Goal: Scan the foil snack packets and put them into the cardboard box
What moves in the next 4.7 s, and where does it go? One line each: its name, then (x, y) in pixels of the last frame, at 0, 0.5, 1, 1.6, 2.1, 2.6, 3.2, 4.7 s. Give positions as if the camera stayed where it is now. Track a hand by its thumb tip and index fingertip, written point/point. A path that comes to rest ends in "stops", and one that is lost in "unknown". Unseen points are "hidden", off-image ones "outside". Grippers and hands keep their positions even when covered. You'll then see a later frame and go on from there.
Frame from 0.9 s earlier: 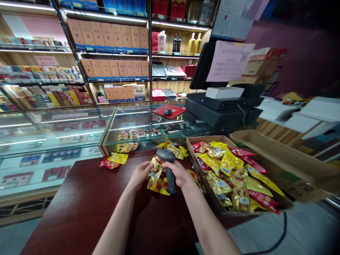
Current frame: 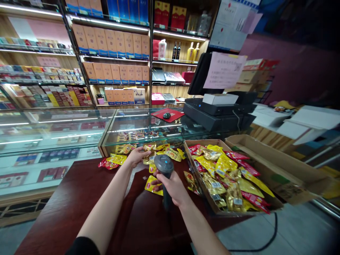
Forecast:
gray handheld barcode scanner: (165, 177) (161, 181) (162, 184) (171, 171) (237, 156) (219, 159) (176, 183) (167, 170)
small crinkled gold foil packet: (149, 156) (150, 155) (151, 156) (156, 165) (213, 143) hidden hidden hidden
small yellow snack packet: (154, 186) (154, 186) (154, 186) (154, 186) (154, 186) (154, 186) (158, 186) (151, 162)
left hand: (152, 152)/(149, 151) (152, 151)/(149, 151) (153, 152)/(150, 151) (161, 155)/(158, 154) (219, 145)/(212, 147) (195, 146)/(190, 144) (157, 189)/(158, 175) (151, 161)/(150, 159)
right hand: (156, 173)/(156, 173) (152, 178)/(153, 182) (153, 181)/(155, 185) (163, 169)/(162, 165) (227, 149)/(224, 147) (210, 153)/(208, 151) (168, 179)/(167, 177) (159, 168)/(159, 165)

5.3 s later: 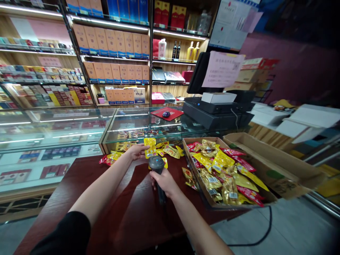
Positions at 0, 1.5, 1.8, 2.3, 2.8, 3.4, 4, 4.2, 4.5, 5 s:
gray handheld barcode scanner: (158, 175) (235, 143) (233, 145) (174, 159) (167, 161) (162, 165) (163, 165) (159, 174) (154, 180) (154, 181)
small yellow snack packet: (150, 147) (219, 139) (216, 146) hidden hidden hidden hidden hidden hidden hidden
small yellow snack packet: (165, 163) (165, 163) (165, 163) (165, 163) (156, 161) (148, 164) (147, 159) (146, 156) (146, 152) (146, 152)
left hand: (151, 145)/(149, 145) (216, 135)/(211, 135) (203, 137)/(198, 136) (158, 155)/(158, 151) (155, 169)/(156, 159) (147, 162)/(149, 163) (147, 158)/(148, 157) (147, 155)/(147, 154) (147, 152)/(146, 151) (146, 152)/(146, 151)
right hand: (150, 172)/(153, 175) (225, 137)/(225, 137) (224, 140)/(223, 139) (168, 155)/(168, 155) (161, 158)/(161, 156) (157, 162)/(155, 159) (155, 163)/(155, 161) (152, 169)/(153, 171) (145, 175)/(148, 181) (144, 177)/(148, 182)

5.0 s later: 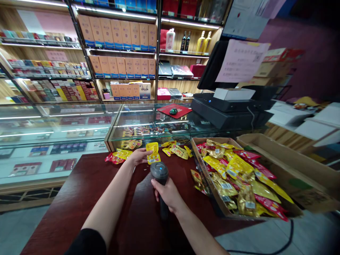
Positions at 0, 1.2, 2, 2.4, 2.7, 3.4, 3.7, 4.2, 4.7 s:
gray handheld barcode scanner: (161, 184) (247, 148) (177, 152) (148, 150) (144, 149) (173, 171) (175, 178) (175, 172) (184, 162)
small yellow snack packet: (153, 152) (216, 142) hidden hidden hidden hidden hidden hidden hidden
flat gold foil packet: (132, 144) (132, 144) (132, 144) (134, 145) (135, 146) (152, 173) (157, 174) (155, 168) (161, 157)
right hand: (152, 180)/(155, 185) (236, 141)/(234, 140) (170, 146)/(170, 144) (145, 143)/(145, 142) (140, 145)/(142, 144) (167, 170)/(168, 167) (166, 176)/(166, 172) (169, 170)/(165, 165) (178, 162)/(174, 157)

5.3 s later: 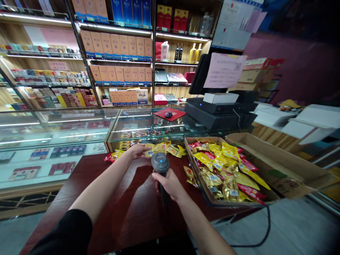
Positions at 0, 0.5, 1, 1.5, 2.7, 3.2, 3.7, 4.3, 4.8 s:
gray handheld barcode scanner: (161, 174) (157, 177) (158, 177) (202, 158) (176, 149) (171, 146) (167, 168) (169, 170) (172, 177)
flat gold foil packet: (156, 149) (154, 149) (153, 150) (178, 146) (216, 146) (216, 146) (216, 146) (216, 146) hidden
small yellow snack packet: hidden hidden hidden hidden (165, 146) (164, 146) (156, 168) (155, 165) (155, 149)
flat gold foil packet: (174, 151) (174, 151) (174, 151) hidden hidden hidden (162, 180) (161, 171) (161, 171)
left hand: (153, 147)/(152, 147) (151, 147)/(150, 147) (149, 147)/(150, 145) (175, 142)/(176, 142) (160, 141)/(159, 139) (164, 149)/(164, 144) (155, 174)/(154, 172) (157, 169)/(153, 168) (155, 150)/(154, 149)
right hand: (153, 174)/(154, 176) (149, 178)/(152, 182) (149, 177)/(151, 181) (194, 155)/(193, 151) (170, 147)/(169, 145) (166, 145)/(165, 143) (161, 169)/(158, 167) (163, 174)/(158, 166) (163, 177)/(164, 172)

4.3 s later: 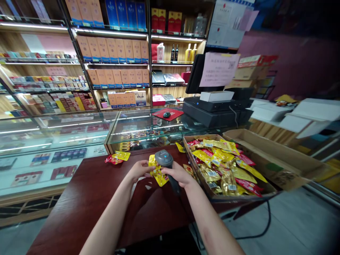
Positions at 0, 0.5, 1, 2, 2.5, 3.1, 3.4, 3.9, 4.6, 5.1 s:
gray handheld barcode scanner: (168, 169) (171, 175) (165, 176) (170, 170) (186, 157) (259, 153) (242, 149) (177, 163) (174, 160) (165, 158)
small yellow snack packet: (154, 164) (153, 148) (154, 145) (155, 146) (166, 146) (220, 146) (213, 146) stops
flat gold foil packet: (160, 174) (160, 174) (160, 174) (160, 174) (160, 174) (160, 174) (160, 174) (160, 174) (157, 164) (151, 158)
left hand: (156, 168)/(152, 167) (154, 150)/(153, 149) (156, 147)/(153, 146) (156, 148)/(154, 147) (165, 147)/(164, 146) (218, 140)/(212, 139) (202, 140)/(197, 139) (159, 163)/(158, 159) (156, 165)/(157, 163) (150, 157)/(151, 159)
right hand: (162, 172)/(157, 165) (162, 175)/(163, 171) (157, 177)/(157, 179) (161, 168)/(162, 166) (182, 151)/(180, 147) (253, 147)/(250, 143) (236, 144)/(233, 140) (170, 161)/(171, 159) (170, 157)/(170, 154) (161, 155)/(158, 152)

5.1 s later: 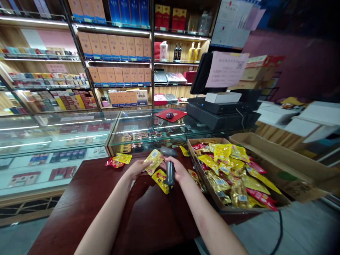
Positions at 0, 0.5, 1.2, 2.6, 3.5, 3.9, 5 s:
gray handheld barcode scanner: (169, 164) (169, 163) (170, 161) (163, 183) (201, 156) (281, 167) (176, 176)
flat gold foil packet: (154, 161) (155, 164) (153, 155) (154, 154) (179, 151) (241, 168) (241, 172)
left hand: (154, 161)/(154, 164) (156, 160)/(155, 158) (151, 154)/(151, 153) (153, 151)/(154, 151) (178, 149)/(177, 148) (237, 152)/(230, 149) (157, 178)/(157, 172)
right hand: (166, 160)/(163, 156) (165, 160)/(161, 156) (166, 159)/(163, 154) (154, 180)/(156, 185) (195, 149)/(192, 148) (266, 158)/(263, 155) (169, 174)/(169, 172)

